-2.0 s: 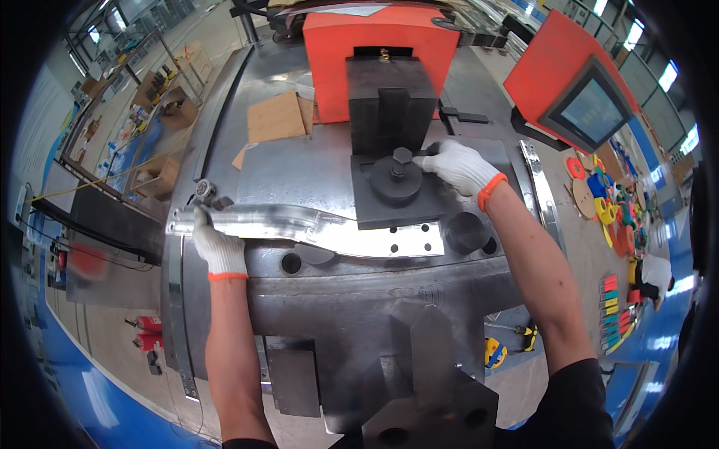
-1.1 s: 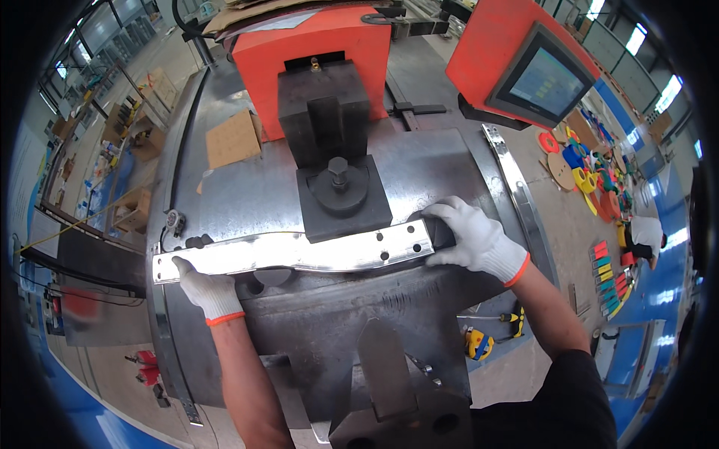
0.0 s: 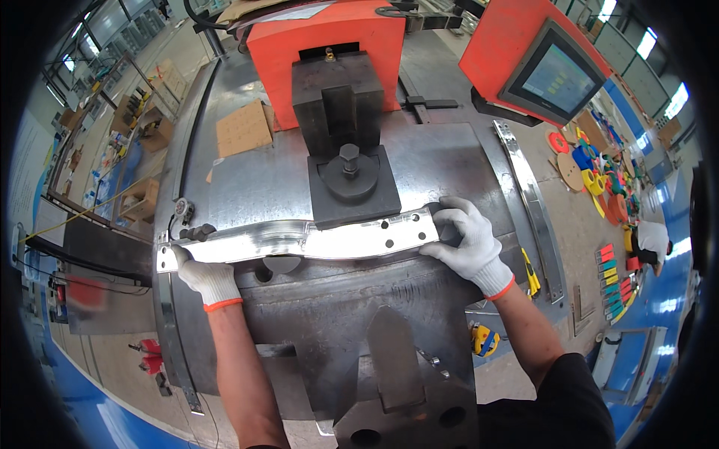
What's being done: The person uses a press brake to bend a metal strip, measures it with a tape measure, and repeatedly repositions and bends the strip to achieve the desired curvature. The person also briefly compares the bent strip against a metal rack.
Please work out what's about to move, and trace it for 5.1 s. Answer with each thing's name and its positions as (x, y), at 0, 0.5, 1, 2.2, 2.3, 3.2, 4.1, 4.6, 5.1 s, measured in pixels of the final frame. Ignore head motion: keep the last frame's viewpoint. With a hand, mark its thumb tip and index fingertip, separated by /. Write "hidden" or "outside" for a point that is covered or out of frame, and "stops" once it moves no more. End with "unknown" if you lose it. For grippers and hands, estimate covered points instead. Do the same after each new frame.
left hand: (170, 242)/(186, 232) (177, 246)/(189, 235) (295, 191)/(276, 178) (334, 165)/(309, 183) (331, 164)/(309, 182) (223, 281)/(221, 249) (213, 259)/(220, 229) (213, 271)/(221, 237) (215, 271)/(224, 236)
right hand: (423, 254)/(435, 217) (420, 248)/(433, 217) (424, 252)/(434, 209) (405, 177)/(380, 167) (404, 178)/(377, 168) (373, 161)/(391, 171) (417, 246)/(445, 183) (415, 248)/(430, 182) (414, 244)/(424, 185)

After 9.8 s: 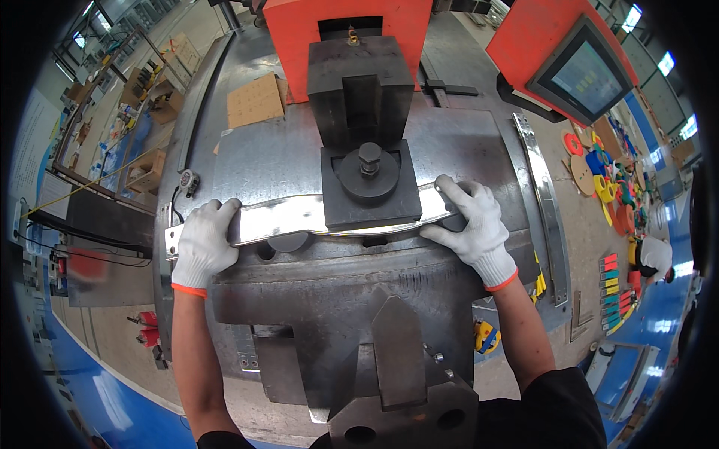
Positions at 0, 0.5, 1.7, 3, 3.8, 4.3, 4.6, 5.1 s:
shiny bent metal strip with holes: (306, 213) (306, 213) (287, 194) (167, 280) (319, 408) outside hidden (586, 436)
yellow and blue tape measure: (486, 338) (486, 338) (486, 338) (486, 338) (505, 413) outside outside outside
left hand: (226, 238)/(234, 207) (226, 239)/(234, 206) (222, 209)/(224, 185) (199, 370)/(179, 356) outside outside outside (567, 447)/(573, 442)
right hand: (424, 232)/(439, 181) (424, 232)/(439, 181) (382, 213)/(409, 150) (506, 342)/(517, 314) (524, 405)/(505, 394) outside outside outside

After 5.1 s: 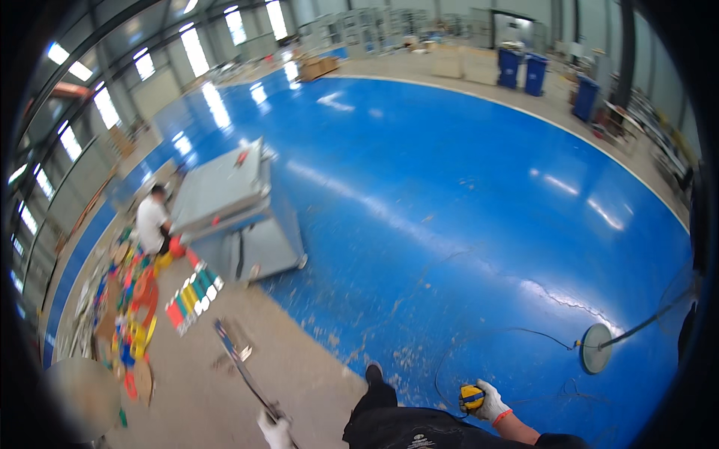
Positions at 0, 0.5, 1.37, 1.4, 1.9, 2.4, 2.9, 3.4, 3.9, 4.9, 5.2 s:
shiny bent metal strip with holes: (253, 384) (373, 180) (411, 85) (410, 83) (394, 63) (389, 54) (399, 48) (401, 36) (401, 35) (405, 32) (410, 31)
yellow and blue tape measure: (472, 397) (441, 221) (408, 86) (408, 85) (430, 71) (436, 62) (420, 48) (415, 40) (415, 38) (426, 42) (429, 44)
left hand: (287, 417)/(277, 405) (379, 202)/(376, 202) (405, 89)/(403, 88) (406, 87)/(404, 86) (400, 67)/(399, 67) (390, 56)/(386, 54) (396, 48)/(396, 47) (399, 36)/(400, 35) (399, 34)/(400, 34) (404, 31)/(404, 32) (409, 30)/(409, 32)
right hand: (477, 382)/(462, 388) (439, 217)/(441, 215) (407, 84)/(405, 87) (407, 84)/(405, 87) (425, 70)/(427, 74) (433, 62)/(433, 63) (419, 47)/(419, 48) (415, 39)/(414, 40) (413, 37)/(412, 38) (426, 42)/(426, 42) (430, 44)/(429, 44)

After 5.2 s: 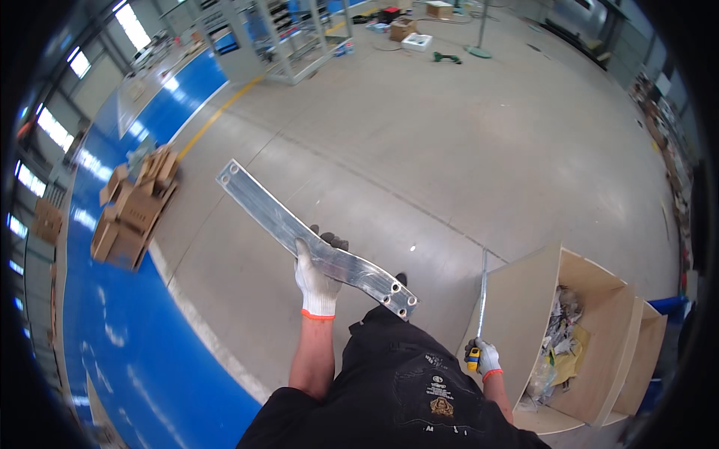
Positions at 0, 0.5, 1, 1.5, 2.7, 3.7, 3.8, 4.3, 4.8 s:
shiny bent metal strip with holes: (315, 249) (462, 100) (495, 75) (521, 59) (530, 25) (491, 3) (487, 4) outside outside
yellow and blue tape measure: (473, 358) (540, 236) (561, 161) hidden hidden hidden hidden (490, 2) (479, 1)
left hand: (297, 240)/(312, 229) (463, 99)/(450, 87) (485, 66)/(488, 67) (513, 53)/(516, 52) (525, 22)/(527, 22) (486, 1)/(487, 1) (484, 2)/(484, 2) outside outside
right hand: (477, 338)/(472, 344) (503, 289)/(499, 293) (561, 155)/(558, 156) (559, 129)/(558, 132) (558, 62)/(559, 64) (523, 28)/(523, 30) (518, 23)/(518, 25) (488, 2)/(489, 2) (478, 0)/outside

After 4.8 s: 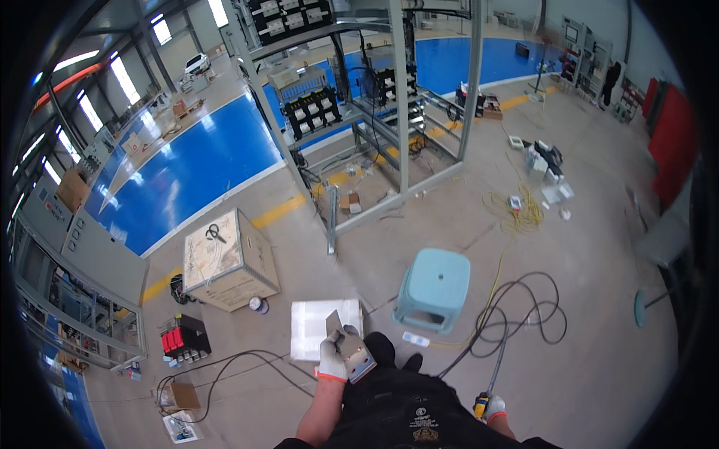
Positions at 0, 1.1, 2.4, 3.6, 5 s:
shiny bent metal strip with holes: (346, 343) (327, 130) stops
yellow and blue tape measure: (481, 406) (418, 189) (357, 146) (360, 152) (359, 157)
left hand: (335, 331)/(341, 326) (330, 127)/(334, 128) (330, 139)/(338, 137) (344, 149)/(344, 150) (346, 147)/(348, 151)
right hand: (487, 390)/(482, 394) (420, 178)/(415, 183) (354, 137)/(352, 141) (356, 140)/(354, 146) (352, 145)/(352, 152)

